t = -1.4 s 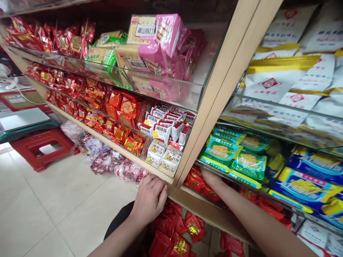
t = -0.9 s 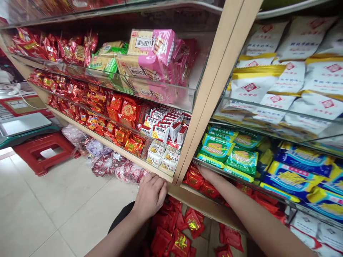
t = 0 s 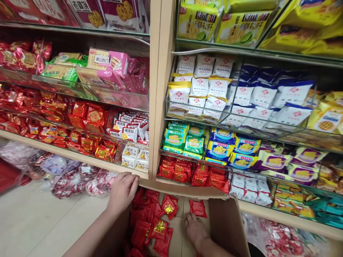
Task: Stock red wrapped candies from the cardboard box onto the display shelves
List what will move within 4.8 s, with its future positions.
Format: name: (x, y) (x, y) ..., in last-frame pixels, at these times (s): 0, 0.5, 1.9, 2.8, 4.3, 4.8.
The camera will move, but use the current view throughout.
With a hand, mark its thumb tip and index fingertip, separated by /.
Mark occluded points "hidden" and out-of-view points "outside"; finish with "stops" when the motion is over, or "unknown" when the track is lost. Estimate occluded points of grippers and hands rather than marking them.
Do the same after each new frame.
red candy packet with gold lettering: (183, 229) (183, 238) (175, 226) hidden hidden hidden
left hand: (138, 180)/(138, 181) (160, 213)/(165, 197) (166, 210)/(167, 222) unknown
right hand: (193, 227)/(185, 225) (184, 234)/(185, 230) (180, 230)/(181, 214) (173, 161)/(174, 161) (170, 155)/(170, 153) (172, 162)/(170, 159)

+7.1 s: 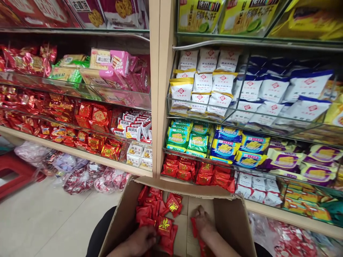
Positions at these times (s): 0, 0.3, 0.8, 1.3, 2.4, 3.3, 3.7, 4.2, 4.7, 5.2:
red candy packet with gold lettering: (195, 227) (195, 229) (185, 227) (187, 223) (181, 170) hidden hidden hidden hidden hidden
left hand: (155, 241)/(157, 241) (157, 243)/(155, 243) (178, 219)/(177, 224) (186, 221)/(184, 199) (142, 174)/(143, 172) (140, 175)/(142, 174) stops
right hand: (203, 222)/(194, 212) (203, 223)/(198, 223) (186, 230)/(184, 225) (200, 227)/(197, 208) (182, 173)/(181, 167) (171, 159)/(175, 159) (169, 161)/(179, 154) (171, 159)/(178, 156) stops

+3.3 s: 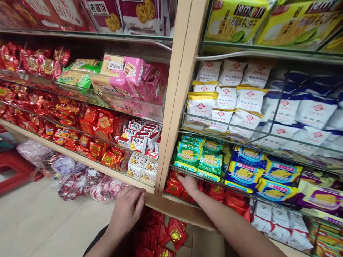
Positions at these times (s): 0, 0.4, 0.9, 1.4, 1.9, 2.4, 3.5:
right hand: (178, 174)/(182, 174) (175, 176)/(186, 169) (178, 175)/(185, 171) (179, 175)/(184, 169) (179, 176)/(186, 171) (180, 176)/(184, 170) outside

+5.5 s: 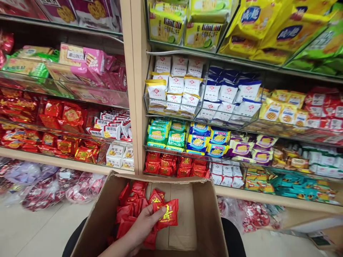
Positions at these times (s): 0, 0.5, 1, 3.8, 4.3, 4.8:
red candy packet with gold lettering: (167, 213) (170, 203) (180, 220) hidden hidden hidden
left hand: (167, 209)/(169, 215) (170, 203)/(168, 201) (179, 227)/(179, 214) (124, 174)/(124, 175) stops

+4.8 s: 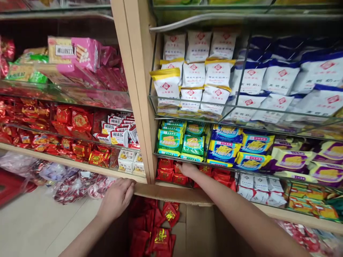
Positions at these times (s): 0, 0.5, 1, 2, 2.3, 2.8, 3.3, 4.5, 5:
red candy packet with gold lettering: (170, 213) (170, 213) (168, 221) (181, 235) (182, 237) (183, 238) (193, 189) hidden hidden
left hand: (133, 190)/(133, 193) (133, 191)/(134, 194) (132, 195)/(135, 196) (181, 239)/(179, 228) (182, 238)/(174, 230) (181, 236)/(175, 231) (157, 226)/(158, 220) (133, 193)/(133, 199) (132, 193)/(132, 198)
right hand: (176, 167)/(178, 164) outside (170, 233)/(170, 216) (186, 248)/(193, 220) (188, 252)/(189, 242) outside/(179, 254) (197, 202)/(191, 198) (182, 174)/(184, 171) (189, 174)/(189, 173)

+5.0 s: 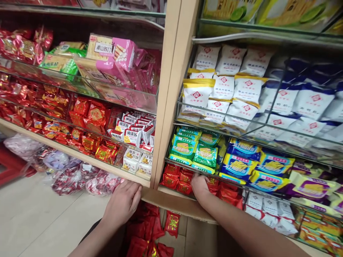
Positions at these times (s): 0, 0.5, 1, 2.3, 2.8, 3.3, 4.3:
red candy packet with gold lettering: (172, 223) (172, 223) (172, 223) (172, 217) (171, 236) outside outside
left hand: (141, 190)/(139, 195) (141, 190)/(139, 194) (141, 190)/(139, 194) (142, 190)/(140, 192) (142, 190)/(140, 193) (160, 220)/(163, 203) outside/(176, 241)
right hand: (197, 180)/(196, 179) (190, 178)/(191, 174) (189, 178)/(191, 175) (167, 241)/(169, 215) (176, 245)/(170, 232) (192, 253)/(192, 240) outside/(203, 255)

